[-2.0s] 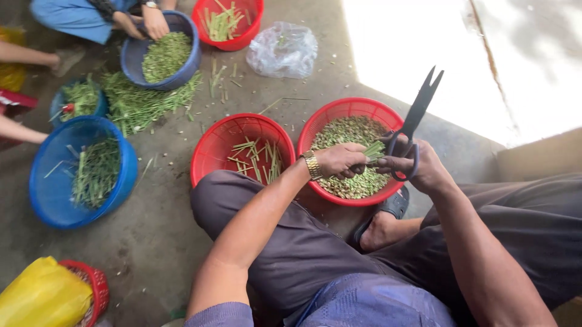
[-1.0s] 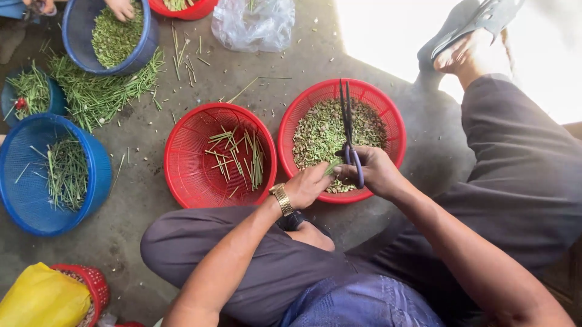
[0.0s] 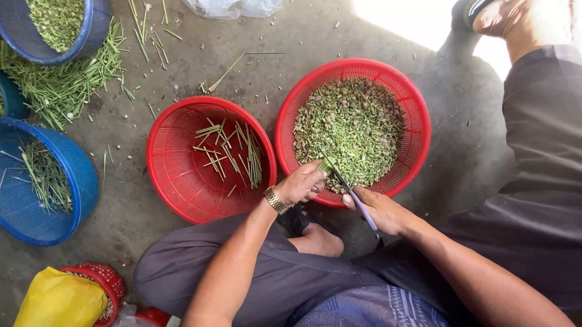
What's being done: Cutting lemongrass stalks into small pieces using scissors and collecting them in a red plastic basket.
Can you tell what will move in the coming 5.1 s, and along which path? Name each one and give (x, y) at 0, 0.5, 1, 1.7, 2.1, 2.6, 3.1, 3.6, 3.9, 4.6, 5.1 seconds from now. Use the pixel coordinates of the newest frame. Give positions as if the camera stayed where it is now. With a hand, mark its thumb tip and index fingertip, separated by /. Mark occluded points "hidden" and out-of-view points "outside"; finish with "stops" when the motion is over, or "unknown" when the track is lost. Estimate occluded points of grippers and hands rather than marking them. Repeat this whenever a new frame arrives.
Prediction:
scissors with purple handles: (348, 189) (346, 191) (340, 188) (338, 188) (341, 190) (337, 192) (360, 161) (343, 164) (351, 156) (363, 150) (350, 173)
bunch of lemongrass stalks: (324, 167) (322, 172) (313, 159) (316, 167) (321, 167) (316, 169) (323, 168) (336, 179) (338, 180) (341, 180) (314, 148)
left hand: (324, 172)/(329, 170) (324, 177)/(325, 180) (314, 164)/(315, 168) (319, 173)/(317, 178) (323, 174)/(324, 180) (320, 177)/(313, 183) (324, 171)/(325, 171) (332, 191)/(329, 187) (334, 191)/(331, 183) (338, 187)/(333, 183) (317, 154)/(318, 161)
right hand: (344, 198)/(356, 210) (337, 206)/(358, 218) (337, 200)/(347, 207) (338, 207)/(351, 215) (332, 203)/(347, 206) (338, 210)/(351, 218) (342, 181)/(350, 190) (339, 188)/(347, 186) (339, 187)/(347, 185) (348, 177)/(353, 178) (348, 183)/(353, 196)

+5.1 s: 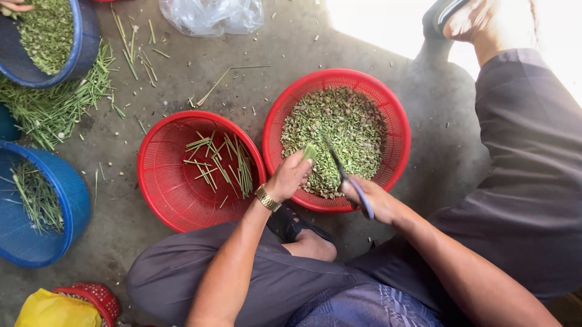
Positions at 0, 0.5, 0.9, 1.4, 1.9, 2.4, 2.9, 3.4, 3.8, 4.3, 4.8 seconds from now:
scissors with purple handles: (345, 177) (337, 191) (336, 194) (336, 193) (332, 195) (353, 160) (342, 162) (349, 159) (358, 151) (337, 181) (333, 191)
bunch of lemongrass stalks: (308, 153) (318, 170) (315, 170) (312, 166) (312, 173) (325, 181) (332, 179) (329, 187) (326, 167) (312, 162) (310, 166)
left hand: (311, 159)/(313, 166) (322, 173)/(320, 182) (315, 171)/(314, 180) (317, 168)/(315, 179) (315, 181)/(311, 187) (324, 181)/(320, 182) (326, 190)/(326, 187) (331, 192)/(329, 194) (321, 171)/(328, 169) (316, 166)/(315, 175) (315, 171)/(315, 182)
right hand: (342, 187)/(348, 200) (326, 203)/(345, 215) (333, 207)/(349, 218) (327, 203)/(343, 210) (332, 212)/(345, 223) (330, 183)/(339, 189) (332, 189)/(336, 182) (337, 186)/(341, 184) (338, 172)/(341, 176) (331, 192)/(342, 195) (330, 205)/(347, 215)

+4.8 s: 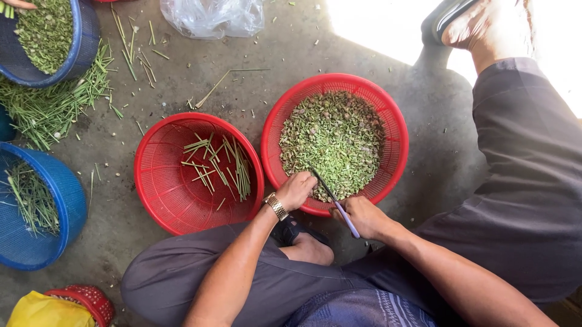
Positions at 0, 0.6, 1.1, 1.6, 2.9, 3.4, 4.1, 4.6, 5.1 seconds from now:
scissors with purple handles: (333, 199) (333, 198) (332, 202) (360, 165) (335, 191) (335, 195) (339, 190) (334, 193) (334, 192)
left hand: (315, 178)/(314, 189) (313, 174)/(313, 188) (316, 183)/(312, 194) (319, 172)/(324, 179) (313, 164)/(310, 162) (313, 171)/(311, 169) (321, 175)/(323, 169) (308, 163)/(307, 160) (310, 169)/(308, 167)
right hand: (330, 213)/(346, 223) (326, 210)/(342, 214) (331, 216)/(347, 228) (336, 185)/(341, 187) (328, 199)/(336, 204) (329, 208)/(345, 223) (332, 197)/(343, 214) (333, 199)/(340, 216) (328, 206)/(344, 221)

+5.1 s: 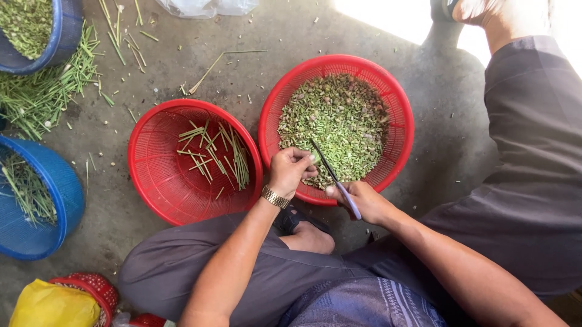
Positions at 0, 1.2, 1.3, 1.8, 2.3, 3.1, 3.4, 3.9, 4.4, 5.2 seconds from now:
left hand: (311, 156)/(308, 155) (319, 161)/(318, 157) (319, 162)/(319, 156) (310, 153)/(308, 150) (314, 157)/(312, 154) (315, 156)/(312, 152) (319, 160)/(318, 155) (322, 163)/(320, 154) (318, 158)/(317, 153) (311, 152)/(308, 150)
right hand: (329, 194)/(345, 209) (331, 187)/(343, 203) (329, 188)/(343, 205) (335, 187)/(343, 205) (329, 193)/(345, 208) (333, 186)/(342, 204) (332, 188)/(344, 205) (333, 185)/(341, 204) stops

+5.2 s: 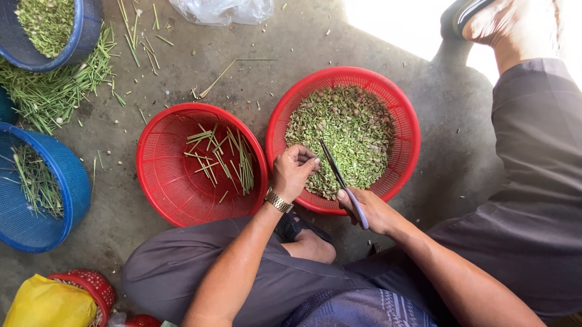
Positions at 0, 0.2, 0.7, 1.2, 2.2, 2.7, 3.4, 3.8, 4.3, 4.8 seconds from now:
scissors with purple handles: (343, 184) (339, 187) (351, 178) (350, 179) (341, 183) (351, 176) (374, 148) (371, 148) (370, 150) (348, 179)
bunch of lemongrass stalks: (245, 164) (245, 164) (247, 163) (248, 162) (226, 166) (243, 152) (332, 186) (333, 187) (334, 186) (312, 166)
left hand: (317, 160)/(314, 158) (317, 164)/(315, 160) (257, 135)/(254, 137) (251, 160)/(228, 168) (226, 188)/(229, 181) (236, 168)/(238, 164) (329, 201)/(325, 208) (332, 198)/(327, 199) (331, 199)/(329, 197) (311, 167)/(322, 163)
right hand: (338, 192)/(347, 214) (335, 197)/(348, 215) (341, 189)/(352, 213) (339, 191)/(351, 213) (332, 200)/(353, 215) (337, 200)/(349, 208) (344, 179)/(349, 171) (344, 180)/(350, 177) (345, 181)/(351, 174) (348, 187)/(351, 202)

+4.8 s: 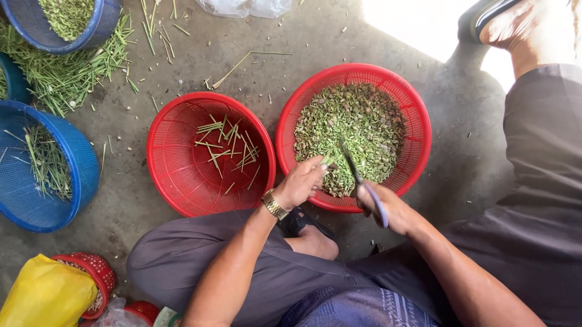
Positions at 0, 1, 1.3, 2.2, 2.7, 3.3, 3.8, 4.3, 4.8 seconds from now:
scissors with purple handles: (358, 181) (350, 197) (350, 191) (344, 199) (343, 199) (361, 170) (368, 160) (350, 187) (350, 184)
bunch of lemongrass stalks: (322, 165) (326, 175) (322, 169) (320, 175) (320, 178) (339, 202) (335, 177) (327, 165) (322, 162)
left hand: (321, 167)/(333, 163) (325, 175)/(329, 179) (323, 166)/(322, 173) (321, 184)/(322, 184) (320, 186)/(318, 186) (345, 216)/(347, 181) (332, 185)/(335, 178) (327, 167)/(331, 164) (316, 162)/(320, 167)
right hand: (358, 189)/(360, 204) (342, 209)/(361, 222) (346, 201)/(357, 218) (338, 210)/(352, 219) (334, 215)/(353, 227) (343, 200)/(349, 196) (349, 176)/(352, 185) (343, 200)/(352, 207) (346, 195)/(354, 212)

